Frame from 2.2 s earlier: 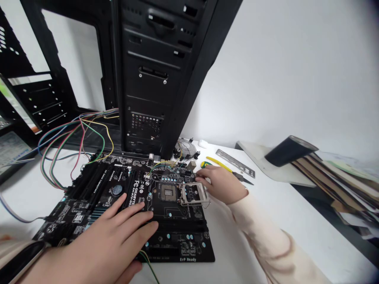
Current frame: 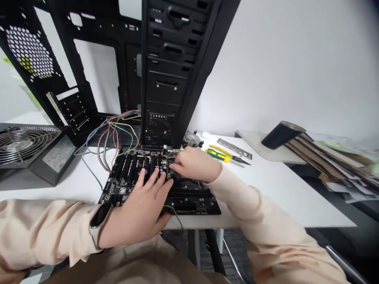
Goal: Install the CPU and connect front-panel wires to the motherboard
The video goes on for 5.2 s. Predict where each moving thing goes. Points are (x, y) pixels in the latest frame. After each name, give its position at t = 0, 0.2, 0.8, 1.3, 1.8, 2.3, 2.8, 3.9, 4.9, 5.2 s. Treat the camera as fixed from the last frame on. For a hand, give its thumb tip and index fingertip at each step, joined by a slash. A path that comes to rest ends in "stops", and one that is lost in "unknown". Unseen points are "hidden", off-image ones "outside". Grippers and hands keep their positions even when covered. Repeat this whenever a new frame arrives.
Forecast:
short yellow-green jumper cable: (174, 151) (174, 151) (173, 149) (174, 148) (174, 148) (177, 144) (210, 126) (209, 133) (203, 135) (203, 135)
left hand: (170, 211)/(172, 182) (171, 211)/(172, 182) (171, 211)/(174, 191) (170, 212)/(174, 192) (170, 212)/(174, 192) (171, 213)/(174, 191) (167, 212)/(176, 190) (166, 210)/(175, 189) stops
right hand: (172, 163)/(180, 169) (163, 162)/(172, 165) (163, 159)/(165, 166) (163, 162)/(163, 165) (163, 160)/(163, 164) (164, 156)/(163, 161) (201, 133)/(203, 138) (217, 138)/(213, 135) (212, 201)/(207, 189) (214, 194)/(211, 187)

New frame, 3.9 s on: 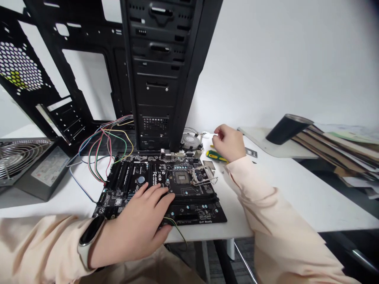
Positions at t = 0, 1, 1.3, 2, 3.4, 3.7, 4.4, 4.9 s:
long green-yellow jumper cable: (177, 227) (177, 227) (177, 227) (177, 227) (177, 227) (177, 227) (171, 243) (171, 243)
left hand: (166, 222)/(174, 197) (167, 224)/(172, 202) (168, 223)/(171, 199) (173, 222)/(165, 202) (155, 221)/(155, 212) (154, 220)/(156, 216) stops
right hand: (216, 138)/(213, 135) (215, 209)/(209, 195) (217, 201)/(213, 192) (217, 201)/(212, 200) (188, 214)/(184, 205) (163, 225)/(165, 214) (157, 215)/(153, 222) (159, 215)/(153, 223)

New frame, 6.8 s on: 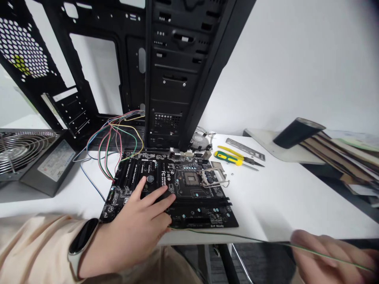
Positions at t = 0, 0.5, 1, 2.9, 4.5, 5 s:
long green-yellow jumper cable: hidden hidden (310, 78) (290, 182) (277, 181) (276, 180)
left hand: (170, 226)/(165, 225) (167, 239)/(168, 230) (170, 244)/(167, 232) (171, 241)/(166, 228) outside outside

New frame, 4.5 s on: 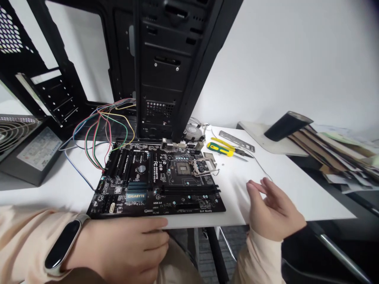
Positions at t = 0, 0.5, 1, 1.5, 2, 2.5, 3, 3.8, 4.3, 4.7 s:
silver coin cell battery: (142, 169) (142, 169) (142, 169) (142, 169) hidden hidden hidden hidden hidden (183, 130)
left hand: (159, 266)/(153, 266) (156, 264)/(145, 268) (160, 255)/(159, 254) (162, 230)/(165, 200) (160, 237)/(157, 200) (135, 172)/(140, 174) (126, 169)/(137, 171) (126, 171)/(133, 170) (127, 167)/(136, 165) (140, 174)/(150, 163)
right hand: (248, 183)/(259, 180) (251, 178)/(253, 177) (207, 128)/(205, 132) (146, 152)/(153, 157) (142, 171)/(141, 173) (147, 166)/(144, 172) (147, 166)/(142, 169) (142, 171)/(143, 171) (141, 169)/(142, 169) (185, 133)/(180, 131)

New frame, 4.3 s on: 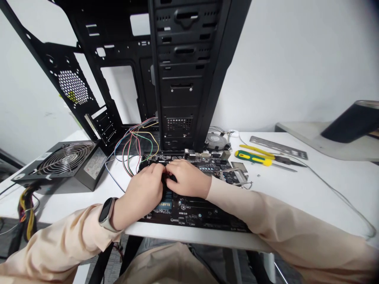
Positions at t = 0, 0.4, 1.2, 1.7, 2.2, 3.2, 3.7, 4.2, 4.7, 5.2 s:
left hand: (155, 177)/(162, 175) (166, 183)/(174, 174) (188, 271)/(209, 268) (188, 277)/(206, 277) (187, 275)/(205, 273) (196, 269)/(201, 256) (189, 252)/(200, 234) (188, 249)/(200, 235) (185, 253)/(194, 248) unknown
right hand: (167, 179)/(167, 179) (205, 143)/(200, 142) (253, 172)/(248, 175) (246, 167)/(234, 169) (247, 167)/(236, 169) (246, 167)/(239, 169) (179, 188)/(173, 192) (179, 203)/(169, 202) (151, 233)/(146, 204) (153, 233)/(144, 217)

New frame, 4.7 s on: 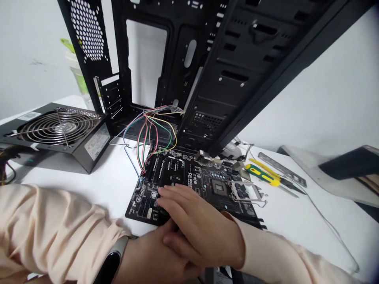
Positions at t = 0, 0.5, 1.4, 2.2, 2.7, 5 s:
right hand: (162, 241)/(154, 204) (161, 239)/(149, 217) (161, 235)/(153, 217) (180, 153)/(181, 154) (164, 148)/(157, 145) (151, 142)/(148, 146)

